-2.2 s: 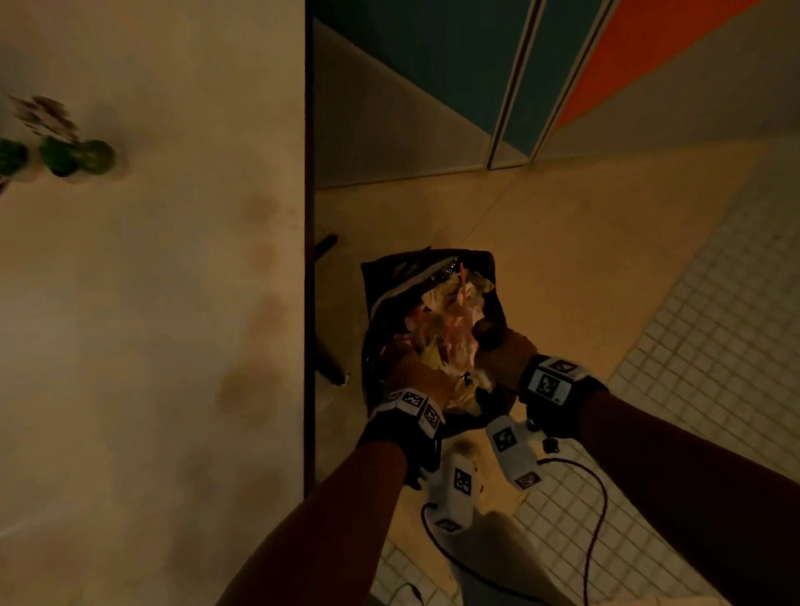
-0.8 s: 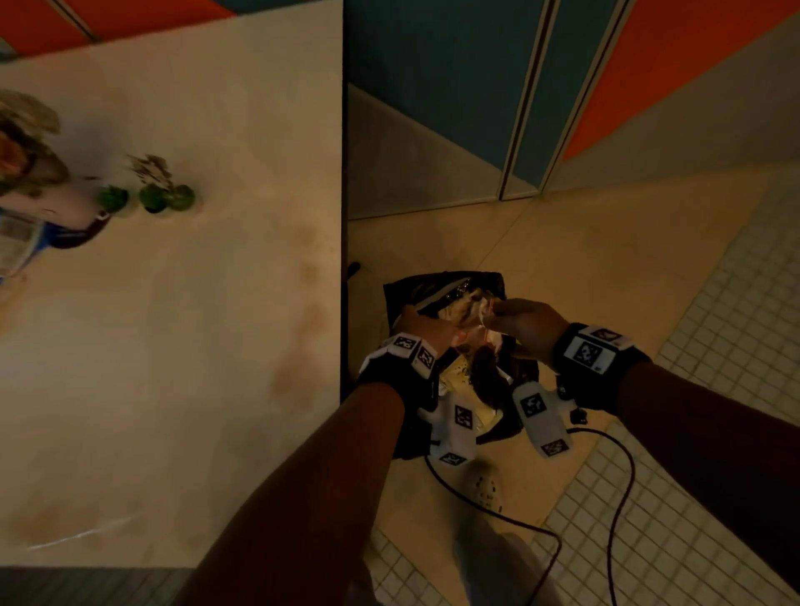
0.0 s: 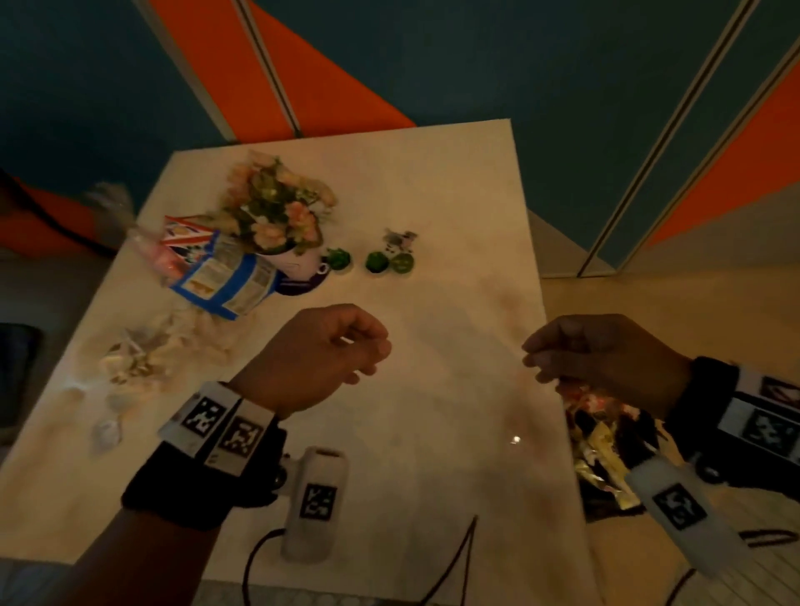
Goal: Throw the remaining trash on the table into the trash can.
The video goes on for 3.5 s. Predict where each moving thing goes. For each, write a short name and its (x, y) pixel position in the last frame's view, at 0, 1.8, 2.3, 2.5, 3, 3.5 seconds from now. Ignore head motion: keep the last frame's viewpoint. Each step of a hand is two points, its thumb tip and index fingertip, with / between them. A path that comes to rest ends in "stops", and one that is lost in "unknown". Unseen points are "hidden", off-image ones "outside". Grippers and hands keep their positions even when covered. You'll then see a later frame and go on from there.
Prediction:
crumpled stained paper wrapper: (132, 357) (151, 369) (103, 358) (34, 350) (77, 322) (429, 272)
torn white tissue: (185, 335) (152, 332) (181, 344) (178, 319) (269, 299) (615, 295)
left hand: (390, 343)/(392, 340) (166, 391)/(155, 373) (115, 386)/(105, 378) (66, 366)/(46, 357) (101, 357)/(74, 344) (406, 303)/(393, 285)
right hand: (532, 360)/(531, 352) (197, 350)/(201, 334) (252, 345)/(238, 321) (232, 324)/(227, 287) (312, 283)/(301, 274) (645, 265)/(642, 262)

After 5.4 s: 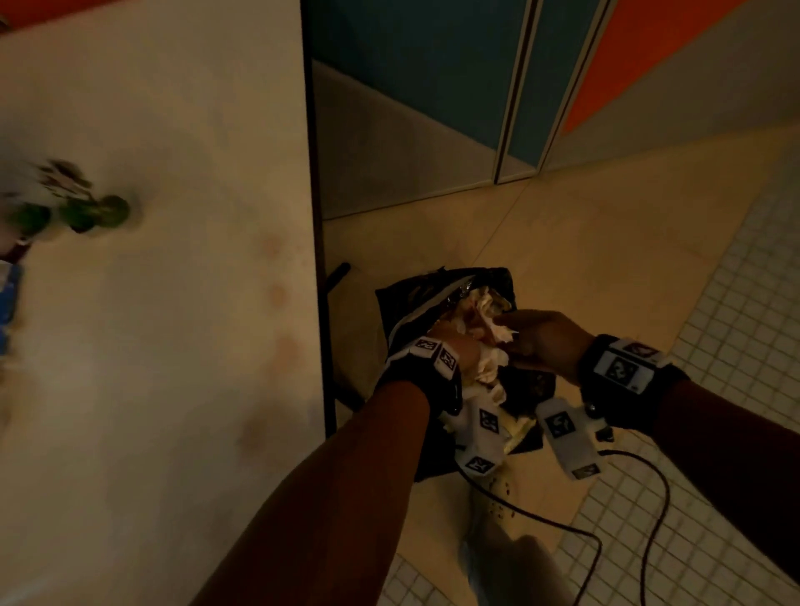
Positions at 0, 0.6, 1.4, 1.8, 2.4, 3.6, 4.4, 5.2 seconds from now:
torn white tissue: (491, 332) (255, 447) hidden hidden hidden hidden hidden hidden
blue snack packet: (6, 300) (6, 300) (6, 300) outside (40, 286) (154, 296) (189, 325) (180, 328)
crumpled white tissue scraps: outside outside outside outside outside (3, 435) (22, 345) outside
left hand: (471, 358)/(450, 341) (82, 319)/(88, 275) outside outside outside outside outside (12, 369)/(10, 326)
right hand: (516, 342)/(492, 330) (180, 397)/(270, 326) outside outside outside (22, 285)/(30, 233) (105, 302)/(34, 306) (84, 306)/(39, 312)

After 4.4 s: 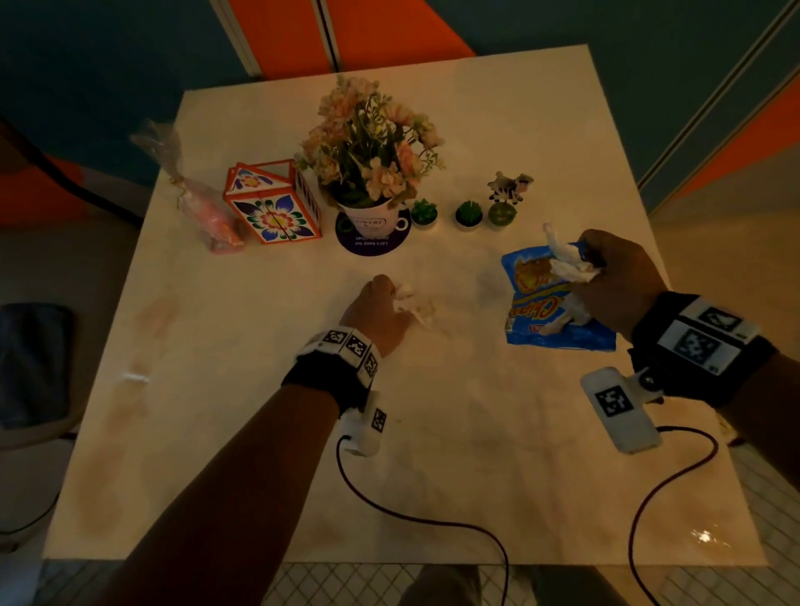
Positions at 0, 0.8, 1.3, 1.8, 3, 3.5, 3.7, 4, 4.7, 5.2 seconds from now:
blue snack packet: (550, 302) (532, 305) (575, 309) outside hidden hidden hidden hidden (776, 347) outside
crumpled white tissue scraps: (410, 304) (358, 309) (316, 313) (608, 311) hidden hidden hidden (635, 355) hidden hidden
left hand: (410, 311)/(392, 290) (415, 320)/(410, 288) (327, 301)/(316, 310) (607, 309)/(619, 308) (675, 384)/(640, 368) unknown
right hand: (581, 273)/(591, 267) (554, 275)/(566, 273) (589, 277)/(602, 267) outside (708, 356)/(687, 325) unknown

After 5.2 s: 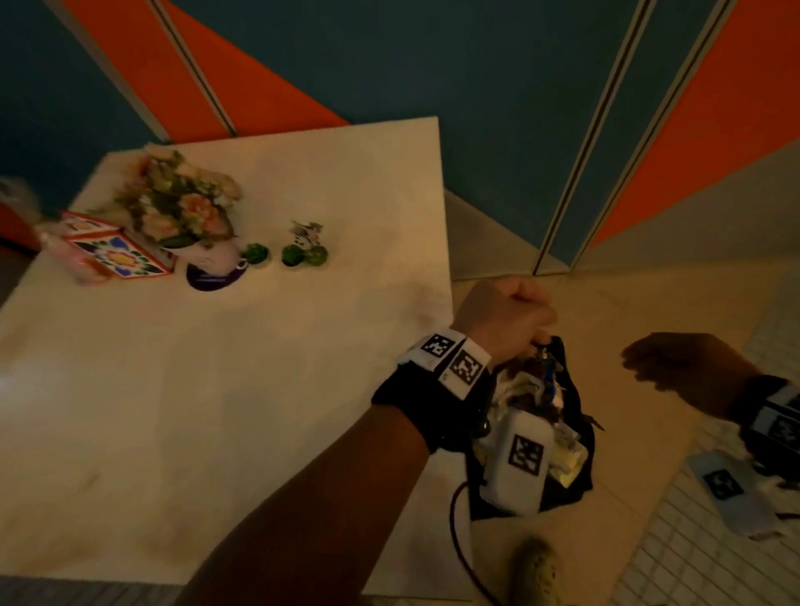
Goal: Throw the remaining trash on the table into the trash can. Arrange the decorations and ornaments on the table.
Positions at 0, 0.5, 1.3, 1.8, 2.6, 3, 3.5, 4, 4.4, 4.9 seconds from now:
pink figurine in cellophane: (72, 256) (72, 256) (72, 256) (72, 256) hidden hidden (0, 210) stops
floral patterned orange box: (119, 249) (119, 249) (119, 249) (119, 249) (119, 249) (119, 249) (119, 249) (119, 249) (120, 247) (103, 233)

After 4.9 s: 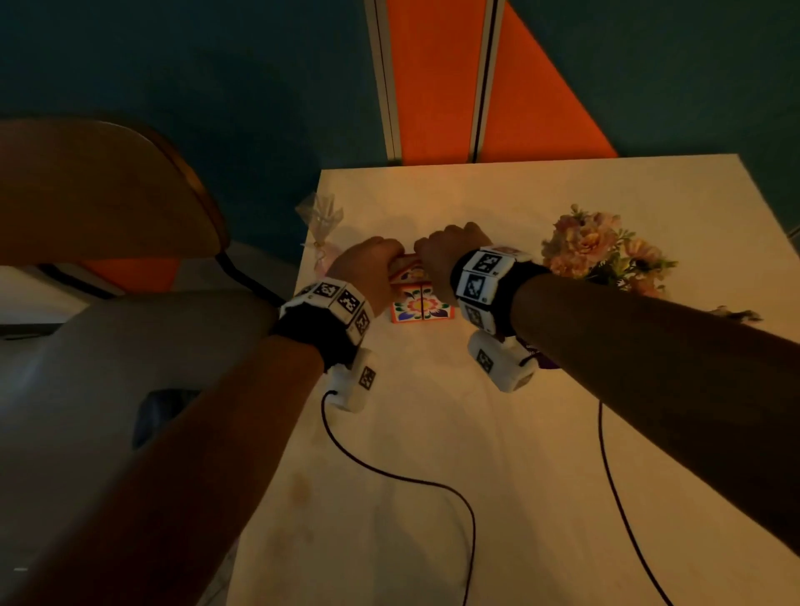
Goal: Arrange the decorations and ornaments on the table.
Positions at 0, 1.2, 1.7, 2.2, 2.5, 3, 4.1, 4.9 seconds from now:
floral patterned orange box: (419, 292) (399, 272) stops
pot of pink flowers: (600, 259) (600, 259) (600, 259) (596, 284) (595, 281) (505, 241) (495, 237) (495, 237)
left hand: (407, 295)/(404, 257) (385, 275)/(385, 242) (447, 320)/(441, 306) (561, 349)/(519, 302) (581, 335)/(537, 296) (484, 298)/(458, 271) (484, 330)/(465, 307) (618, 342)/(618, 310)
right hand: (436, 279)/(427, 261) (414, 268)/(411, 244) (548, 441)/(535, 419) (585, 348)/(592, 320) (584, 322)/(583, 305) (499, 280)/(507, 260) (559, 327)/(561, 306) (669, 348)/(649, 307)

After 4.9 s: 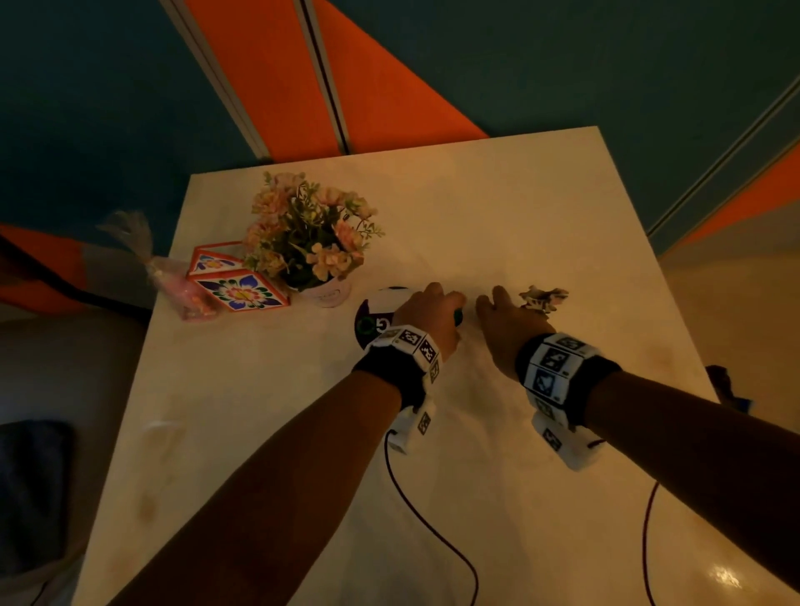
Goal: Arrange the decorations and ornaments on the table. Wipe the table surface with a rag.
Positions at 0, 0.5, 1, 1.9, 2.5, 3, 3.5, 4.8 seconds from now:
small green succulent candle: (455, 316) hidden hidden (386, 275) stops
small green pot with cow figure: (541, 302) (541, 302) (541, 302) (541, 302) (527, 315) (451, 268) stops
left hand: (457, 330)/(462, 298) (388, 287)/(399, 264) (389, 287)/(396, 262) (422, 296)/(429, 259) (522, 348)/(524, 322) (455, 315)/(452, 283) (460, 314)/(456, 284) unknown
right hand: (495, 333)/(483, 293) (475, 329)/(468, 309) (424, 275)/(421, 260) (492, 389)/(493, 391) (528, 319)/(521, 310) (458, 276)/(461, 284) (445, 268)/(453, 274) unknown

